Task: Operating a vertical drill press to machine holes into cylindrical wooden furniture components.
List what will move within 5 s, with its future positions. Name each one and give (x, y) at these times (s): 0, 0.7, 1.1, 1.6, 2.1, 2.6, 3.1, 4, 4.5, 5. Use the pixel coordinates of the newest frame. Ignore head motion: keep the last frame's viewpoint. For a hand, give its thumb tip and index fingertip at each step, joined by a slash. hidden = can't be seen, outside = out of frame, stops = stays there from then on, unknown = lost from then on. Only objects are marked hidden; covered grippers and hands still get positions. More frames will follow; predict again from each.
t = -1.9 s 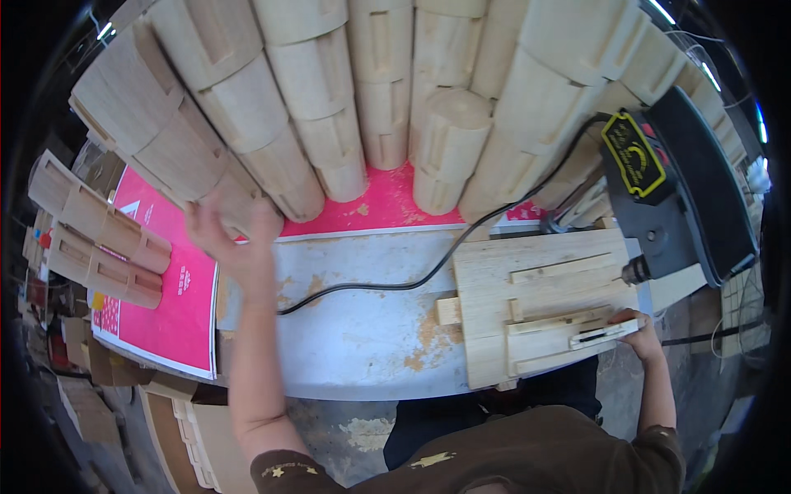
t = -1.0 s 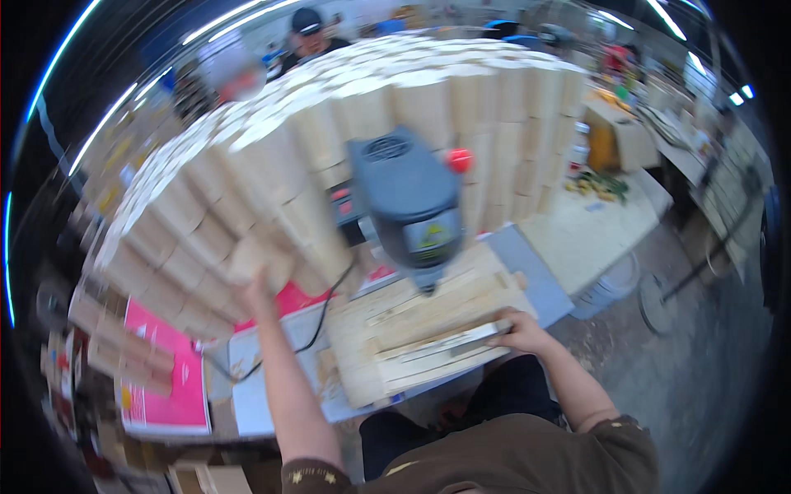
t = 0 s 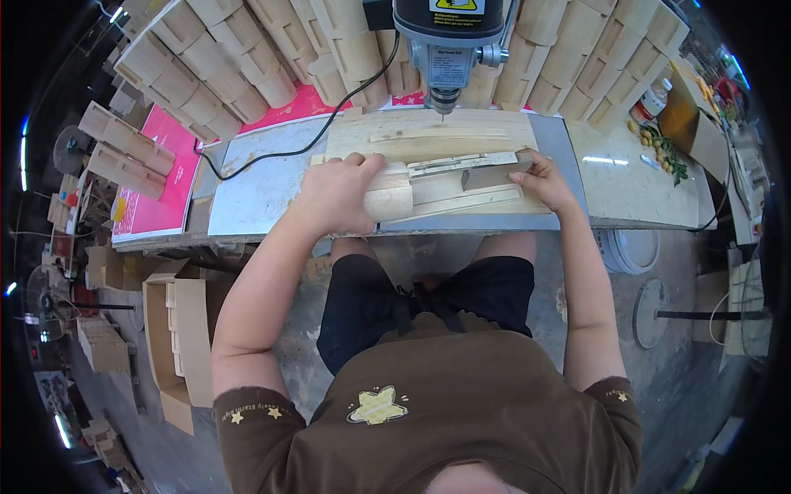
slotted wooden cylinder: (377, 194) (433, 175) (448, 149) (433, 149) (430, 149) (426, 148) (426, 150) (454, 149) (450, 149) (456, 147)
wooden jig with metal guide: (467, 183) (480, 178) (485, 157) (470, 154) (469, 154) (467, 152) (465, 155) (493, 153) stops
drill press lever with red knob: (508, 27) (508, 27) (508, 27) (508, 27) outside (525, 96) (530, 77) (519, 114) (547, 16) outside
left hand: (363, 220)/(376, 164) (423, 210)/(391, 155) (428, 191)/(407, 147) (411, 184)/(401, 151) (409, 185)/(405, 156) (404, 180)/(401, 158) (411, 182)/(405, 162) (432, 179)/(424, 159) (429, 181)/(422, 161) (433, 175)/(426, 151)
right hand: (511, 176)/(507, 156) (509, 176)/(525, 162) (507, 165)/(532, 167) (497, 165)/(519, 164) outside (523, 111)/(520, 106) (531, 67)/(533, 76) (513, 127)/(509, 119) outside/(528, 10) (507, 150)/(510, 129)

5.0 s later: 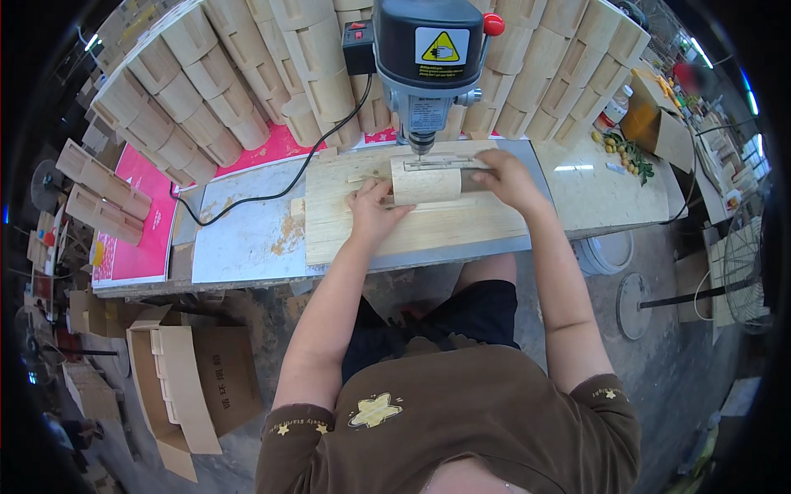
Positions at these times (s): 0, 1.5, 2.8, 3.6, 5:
slotted wooden cylinder: (426, 180) (419, 217) (403, 186) (424, 181) (428, 181)
wooden jig with metal guide: (462, 183) (455, 218) (438, 185) (460, 182) (463, 183)
drill press lever with red knob: (492, 26) (492, 26) (499, 114) (494, 45) (499, 26)
left hand: (407, 210)/(398, 187) (402, 249)/(382, 220) (385, 221)/(375, 191) (399, 214)/(391, 193) (414, 211)/(401, 185)
right hand: (476, 178)/(477, 158) (476, 213)/(474, 196) (506, 103)/(507, 113) (489, 18)/(494, 33) (489, 28)/(484, 32)

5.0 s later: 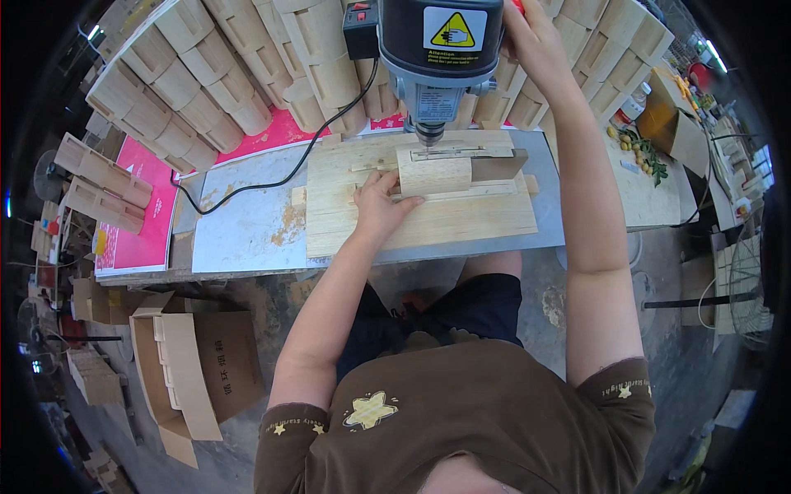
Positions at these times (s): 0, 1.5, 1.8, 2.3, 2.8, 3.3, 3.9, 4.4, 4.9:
slotted wooden cylinder: (435, 170) (382, 243) (418, 213) (408, 171) (411, 171) (407, 170) (422, 169) (435, 170) (436, 170)
wooden jig with metal guide: (472, 173) (440, 241) (460, 216) (447, 173) (449, 173) (446, 172) (461, 170) (474, 173) (474, 170)
drill press lever with red knob: (515, 9) (516, 9) (516, 9) (516, 9) (516, 2) (502, 114) (532, 26) (518, 100) (497, 141)
left hand: (420, 201)/(406, 174) (346, 229)/(354, 239) (404, 227)/(393, 213) (396, 208)/(377, 173) (393, 209)/(378, 176) (390, 208)/(377, 179) (404, 207)/(390, 178) (416, 204)/(403, 183) (416, 204)/(402, 180)
right hand: (505, 10)/(499, 14) (485, 236)/(483, 217) (489, 211)/(490, 192) (472, 165)/(476, 143) outside (503, 135)/(499, 124) (510, 14)/(516, 23) (525, 92)/(523, 104) (491, 158)/(490, 147)

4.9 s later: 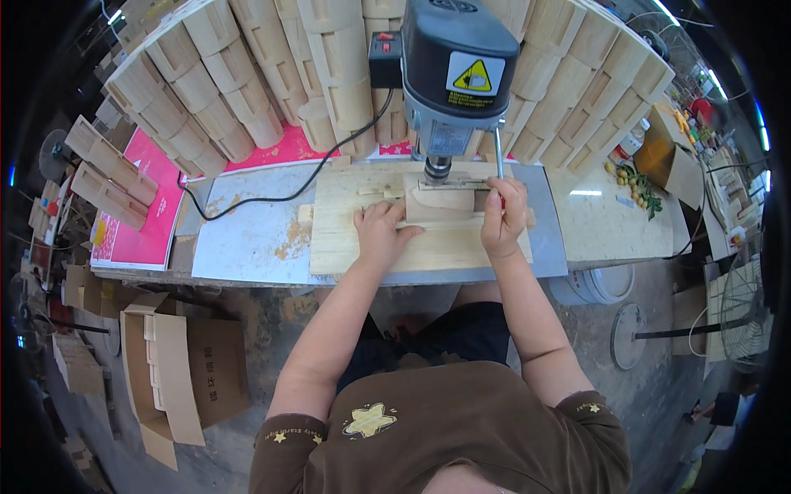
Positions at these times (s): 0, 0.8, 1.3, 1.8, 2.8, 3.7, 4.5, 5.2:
slotted wooden cylinder: (440, 199) (434, 201) (235, 246) (214, 251) (55, 166) (68, 166) stops
wooden jig with metal guide: (476, 201) (471, 205) (434, 256) (446, 252) (486, 279) (477, 280) (460, 267) (441, 261)
drill press lever with red knob: (501, 175) (528, 52) stops
left hand: (418, 230)/(407, 206) (412, 229)/(399, 203) (237, 252)/(224, 235) (240, 264)/(211, 256) (64, 164)/(54, 182) (78, 169)/(65, 181) (101, 196)/(97, 195) (317, 138)/(296, 110)
right hand: (494, 191)/(494, 181) (492, 209)/(495, 190) (488, 254)/(485, 239) (487, 258)/(493, 229) (520, 278)/(521, 261) (512, 281)/(520, 266) (500, 283)/(508, 265) (482, 274)/(493, 262)

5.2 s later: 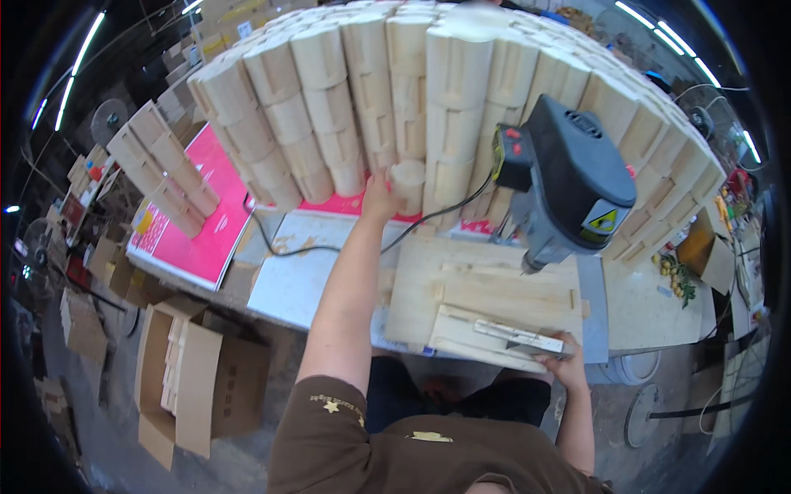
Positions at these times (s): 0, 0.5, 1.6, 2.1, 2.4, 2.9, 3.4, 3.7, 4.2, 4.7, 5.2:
slotted wooden cylinder: (407, 186) (382, 198) (442, 337) (461, 325) (485, 333) (512, 293) (489, 285) (488, 284) (484, 286) (481, 286) (508, 288)
wooden jig with metal guide: (501, 342) (498, 346) (507, 337) (509, 327) (518, 328) (541, 302) (521, 294) (521, 291) (516, 291) (513, 292) (538, 294)
drill press lever with red knob: hidden (629, 182) (629, 182) (629, 182) (629, 182) (629, 182) (629, 182) (627, 175) (602, 269) (594, 283) (632, 211)
left hand: (399, 200)/(381, 167) (377, 212)/(370, 185) (450, 326)/(448, 308) (420, 289)/(421, 277) (472, 371)/(447, 333) (480, 325)/(477, 294) (460, 313)/(460, 283) (459, 308)/(460, 289) (455, 311)/(458, 287) (457, 312)/(457, 289) (478, 312)/(478, 288)
right hand: (535, 359)/(546, 349) (530, 364)/(541, 351) (545, 335)/(549, 313) (533, 334)/(554, 307) (524, 350)/(563, 319) (535, 324)/(578, 299) (558, 306)/(580, 284) (628, 164)/(621, 160) (600, 275)/(597, 276) (582, 283)/(583, 282) (625, 177)/(616, 183)

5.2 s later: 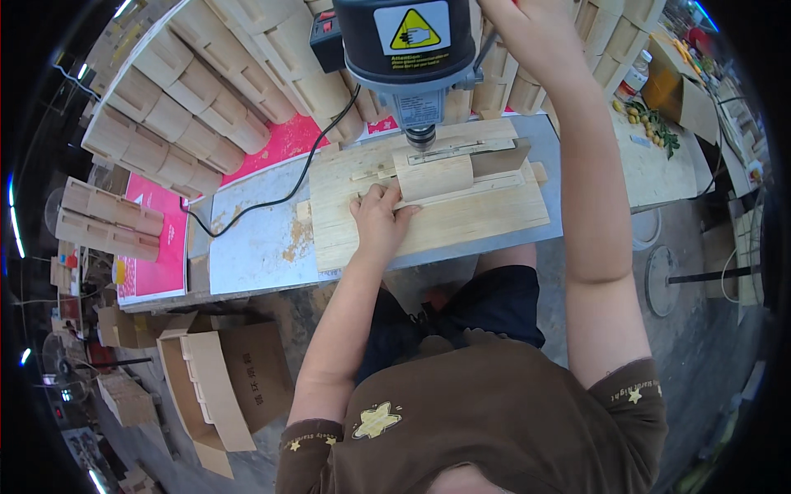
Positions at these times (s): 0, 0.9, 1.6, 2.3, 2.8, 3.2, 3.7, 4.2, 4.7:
slotted wooden cylinder: (434, 173) (430, 171) (396, 220) (337, 260) (380, 250) (420, 216) (413, 174) stops
wooden jig with metal guide: (473, 169) (471, 168) (458, 222) (459, 246) (458, 242) (464, 213) (452, 172) stops
drill press lever with red knob: (501, 20) (491, 44) outside outside outside outside outside outside (491, 121)
left hand: (413, 210)/(402, 185) (410, 209)/(401, 189) (377, 249)/(367, 231) (299, 249)/(308, 256) (344, 237)/(352, 249) (413, 246)/(391, 217) (404, 218)/(377, 182) (401, 215)/(384, 182) (396, 216)/(381, 185)
right hand: outside/(481, 5) (487, 3)/(486, 15) (513, 201)/(510, 189) (522, 238)/(521, 218) (517, 229)/(514, 211) (492, 204)/(494, 184) (479, 166)/(484, 136) outside (493, 141)/(486, 129)

